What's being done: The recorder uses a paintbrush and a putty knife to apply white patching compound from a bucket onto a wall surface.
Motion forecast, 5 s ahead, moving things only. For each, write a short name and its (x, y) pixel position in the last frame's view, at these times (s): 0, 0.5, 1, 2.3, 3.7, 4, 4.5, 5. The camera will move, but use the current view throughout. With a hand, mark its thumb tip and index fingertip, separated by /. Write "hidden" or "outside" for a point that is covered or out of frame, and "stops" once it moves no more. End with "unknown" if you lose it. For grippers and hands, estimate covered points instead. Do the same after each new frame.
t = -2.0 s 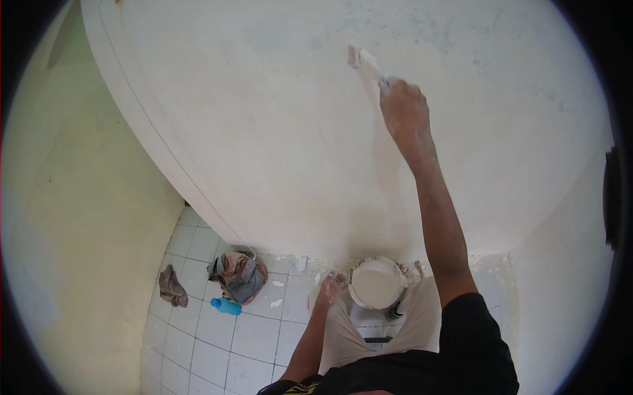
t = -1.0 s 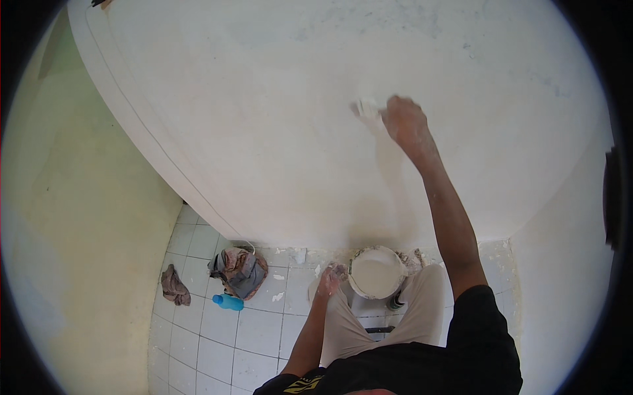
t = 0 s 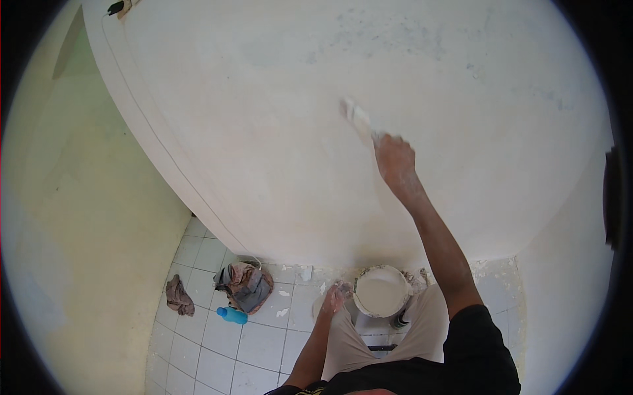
paint-covered flat paintbrush: (361, 119) (361, 105) (362, 94) (397, 140) (429, 137) (391, 234) (386, 219) (385, 264)
right hand: (377, 140)/(384, 145) (378, 128)/(387, 134) (381, 120)/(389, 126) (402, 148)/(396, 156) (430, 161)/(422, 170) (395, 242)/(394, 250) (396, 244)/(395, 242) (396, 281)/(394, 279)

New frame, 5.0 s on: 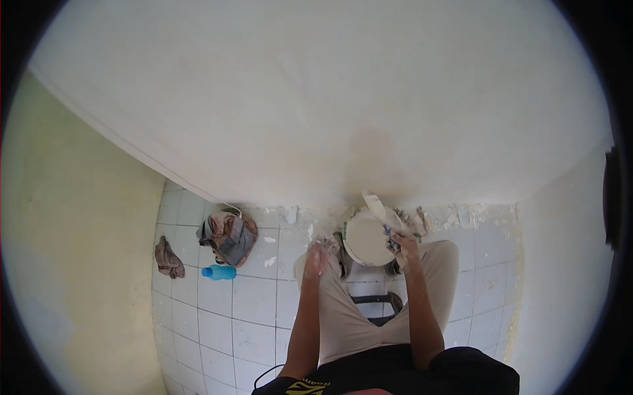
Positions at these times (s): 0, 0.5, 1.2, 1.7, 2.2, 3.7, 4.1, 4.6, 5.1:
paint-covered flat paintbrush: (378, 210) (418, 181) (428, 112) (426, 167) (464, 89) (444, 123) (481, 36) (442, 148) (426, 99)
left hand: (316, 245)/(324, 242) (325, 235)/(334, 231) (323, 233)/(330, 231) (326, 231)/(334, 229) stops
right hand: (392, 232)/(389, 229) (418, 199)/(411, 200) (427, 134)/(419, 142) (435, 189)/(432, 203) (452, 120)/(451, 119) (442, 146)/(444, 131) (478, 67)/(467, 73) (443, 149)/(441, 159) (426, 120)/(421, 136)

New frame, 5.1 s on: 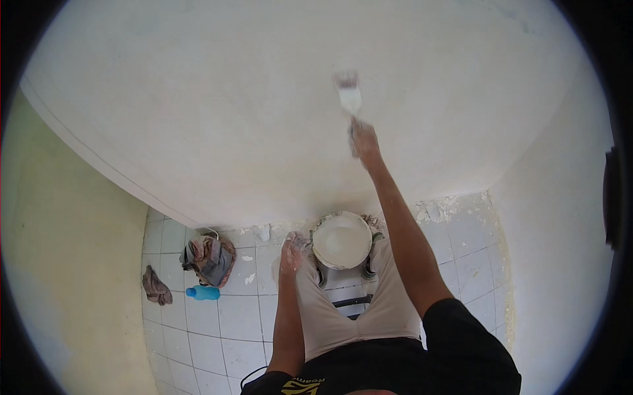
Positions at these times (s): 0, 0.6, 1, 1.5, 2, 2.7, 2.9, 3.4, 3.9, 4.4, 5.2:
paint-covered flat paintbrush: (350, 101) (358, 239) (360, 242) (355, 242) (337, 226) (346, 228) (355, 232) (356, 246) (359, 242) (356, 246) (353, 255)
bucket of white compound: (342, 241) (342, 241) (341, 240) (338, 232) (343, 233) (352, 234) (353, 232) (349, 232) stops
left hand: (289, 238)/(296, 234) (311, 238)/(309, 241) (328, 233)/(330, 235) (334, 219)/(336, 229) (318, 218)/(334, 231) (328, 220)/(341, 230) (328, 215)/(341, 225) (333, 210)/(345, 221) (331, 214)/(342, 225) stops
right hand: (352, 118)/(352, 133) (364, 246)/(365, 250) (366, 252)/(367, 255) (358, 240)/(362, 244) (332, 231)/(338, 229) (341, 233)/(345, 231) (353, 238)/(352, 232) (358, 242)/(362, 243) (356, 241)/(359, 242) (360, 250)/(360, 245) (364, 253)/(361, 249)

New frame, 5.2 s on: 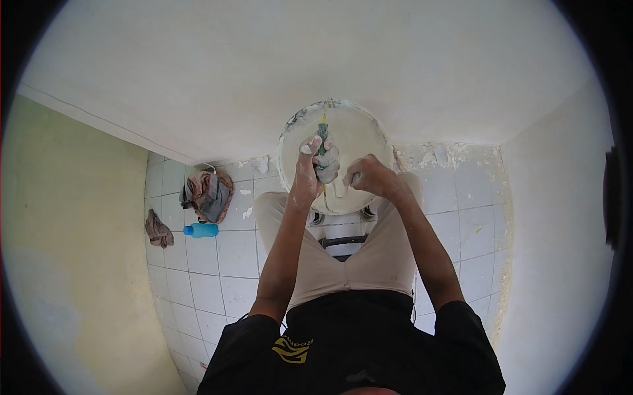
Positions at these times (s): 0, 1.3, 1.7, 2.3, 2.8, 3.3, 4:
paint-covered flat paintbrush: (345, 184) (381, 97) (379, 4) outside outside outside outside
left hand: (313, 135)/(325, 149) (315, 129)/(324, 141) (322, 138)/(330, 149) (333, 151)/(336, 161) (332, 151)/(335, 160) (335, 151)/(334, 159) (331, 148)/(331, 157)
right hand: (357, 182)/(354, 178) (387, 128)/(391, 128) (382, 39)/(384, 43) (377, 28)/(374, 34) (344, 32)/(346, 37) (345, 30)/(344, 36) outside/(352, 3)

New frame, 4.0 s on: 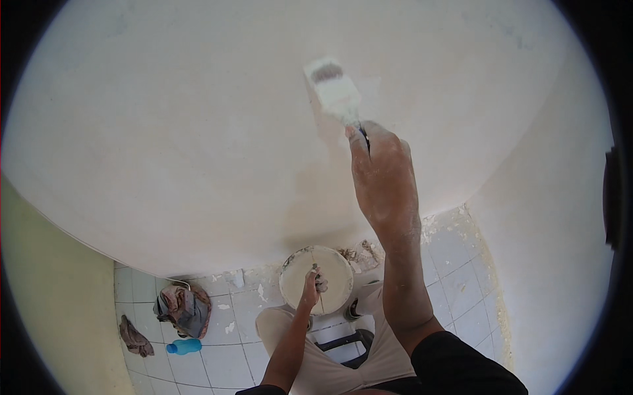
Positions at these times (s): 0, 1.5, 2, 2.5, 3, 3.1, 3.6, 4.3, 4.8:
paint-covered flat paintbrush: (338, 96) (416, 75) (389, 86) (398, 70) (392, 18) (365, 1) outside (362, 10) (346, 21)
right hand: (350, 128)/(354, 142) (429, 111)/(434, 100) (408, 110)/(410, 103) (415, 86)/(416, 82) (418, 49)/(419, 48) (399, 35)/(400, 33) (403, 20)/(405, 20) (384, 30)/(387, 32) (367, 38)/(372, 41)

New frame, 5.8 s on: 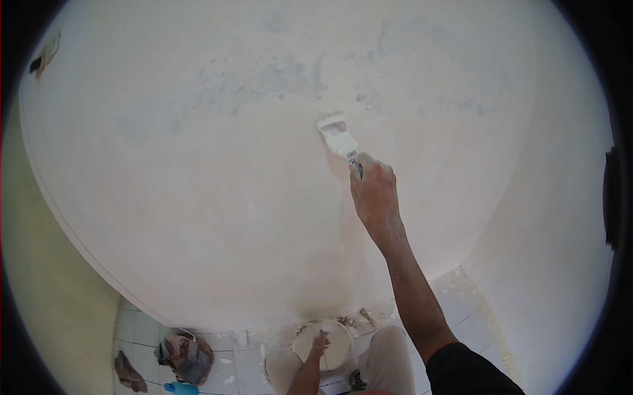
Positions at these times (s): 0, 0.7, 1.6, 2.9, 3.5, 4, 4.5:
paint-covered flat paintbrush: (341, 141) (338, 132) (359, 135) (364, 142) (395, 177) (403, 191) (392, 176)
left hand: (327, 332)/(328, 336) (299, 223)/(294, 212) (302, 311)/(300, 309) (314, 199)/(311, 198) (315, 226)/(317, 224) (330, 239)/(324, 240) (338, 244)/(330, 246)
right hand: (358, 165)/(363, 165) (353, 163)/(357, 161) (383, 164)/(380, 154) (381, 167)/(380, 164) (406, 190)/(405, 185) (411, 199)/(412, 195) (401, 195)/(400, 193)

